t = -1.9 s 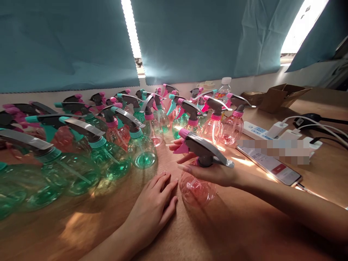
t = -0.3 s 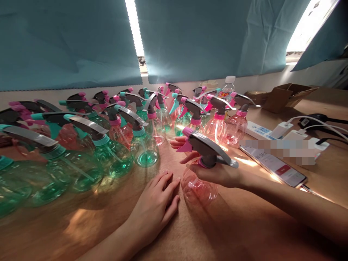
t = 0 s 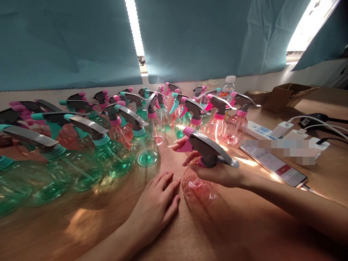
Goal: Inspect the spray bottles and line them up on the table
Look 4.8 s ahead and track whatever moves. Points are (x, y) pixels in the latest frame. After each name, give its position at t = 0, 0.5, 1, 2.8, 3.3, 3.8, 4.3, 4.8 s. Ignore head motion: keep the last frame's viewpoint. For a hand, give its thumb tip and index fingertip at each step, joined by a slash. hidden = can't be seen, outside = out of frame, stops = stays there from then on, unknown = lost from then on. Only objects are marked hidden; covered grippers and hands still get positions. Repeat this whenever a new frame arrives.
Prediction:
right hand: (191, 166)/(174, 143) (196, 169)/(190, 163) (193, 167)/(173, 144) unknown

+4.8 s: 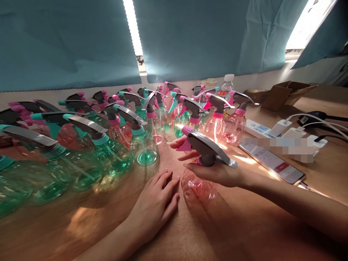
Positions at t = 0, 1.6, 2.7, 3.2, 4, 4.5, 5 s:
pink spray bottle: (202, 172) (202, 172) (204, 179) (200, 179) (170, 141) (167, 138) (169, 136)
left hand: (176, 193)/(182, 180) (176, 194)/(180, 183) (177, 192)/(180, 182) (167, 201)/(172, 188) (160, 209)/(167, 192) (161, 208)/(168, 191) (161, 201)/(169, 188)
right hand: (187, 167)/(173, 141) (190, 165)/(176, 148) (184, 174)/(183, 147) (202, 198)/(202, 165) (168, 150)/(173, 134) (168, 148)/(173, 129) (194, 128)/(200, 118)

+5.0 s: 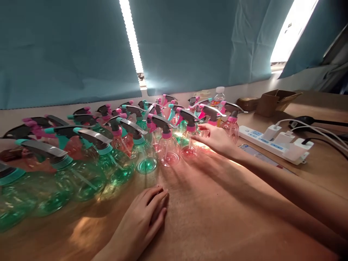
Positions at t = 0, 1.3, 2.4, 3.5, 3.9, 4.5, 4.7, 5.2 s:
pink spray bottle: (190, 138) (215, 165) (206, 162) (206, 163) (206, 162) (208, 163) (209, 163) (207, 160)
left hand: (162, 208)/(170, 194) (176, 197)/(179, 184) (177, 198)/(184, 185) (178, 199)/(183, 183) stops
right hand: (192, 136)/(197, 126) (198, 151)/(192, 144) (193, 153)/(189, 149) (197, 155)/(182, 135) (198, 156)/(183, 142) (198, 155)/(194, 151) (200, 157)/(199, 153) (197, 151)/(187, 137)

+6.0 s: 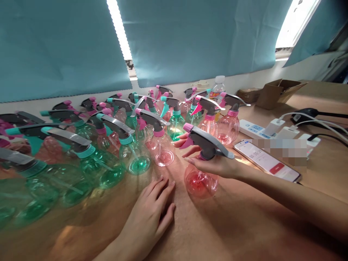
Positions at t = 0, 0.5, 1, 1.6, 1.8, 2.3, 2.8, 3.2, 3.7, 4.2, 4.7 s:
right hand: (188, 159)/(177, 133) (193, 160)/(174, 139) (195, 161)/(174, 139) (191, 160)/(177, 142) (190, 160)/(181, 149) (191, 159)/(184, 154) (190, 158)/(174, 134) (189, 157)/(171, 132) (190, 159)/(171, 139) (191, 159)/(177, 151) (194, 161)/(191, 151)

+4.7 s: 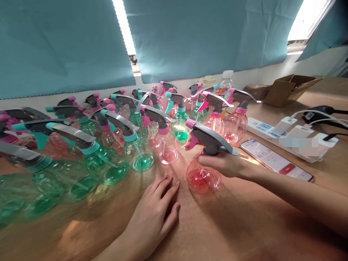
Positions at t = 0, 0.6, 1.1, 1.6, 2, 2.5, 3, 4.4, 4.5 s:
pink spray bottle: (206, 163) (205, 161) (205, 161) (205, 162) (206, 162) (206, 161) (208, 162) (209, 161) (208, 152)
right hand: (201, 159)/(198, 149) (199, 156)/(183, 140) (198, 156)/(181, 136) (197, 157)/(179, 134) (197, 156)/(179, 137) (198, 156)/(182, 137) (200, 159)/(196, 148) (202, 167)/(204, 152) (200, 157)/(205, 146)

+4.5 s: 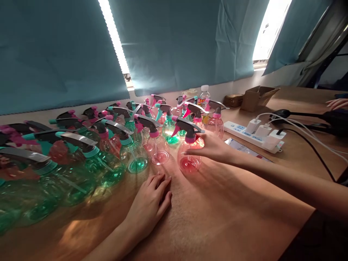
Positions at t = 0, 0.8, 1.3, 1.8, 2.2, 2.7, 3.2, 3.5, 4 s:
pink spray bottle: (190, 149) (179, 136) (179, 133) stops
pink spray bottle: (198, 123) (198, 123) (198, 123) (200, 126) (216, 151) (212, 173) (176, 175) (167, 176) (165, 177)
left hand: (169, 192)/(173, 180) (174, 182)/(178, 173) (188, 175)/(193, 169) (197, 174)/(203, 167) (196, 177)/(201, 169) (178, 188)/(183, 182) (158, 200)/(163, 188) stops
right hand: (184, 154)/(189, 146) (172, 139)/(177, 129) (202, 123)/(205, 119) (192, 124)/(199, 127) (210, 148)/(213, 142) (202, 175)/(191, 146) (168, 158)/(158, 152) (157, 161)/(149, 151) (155, 171)/(146, 164)

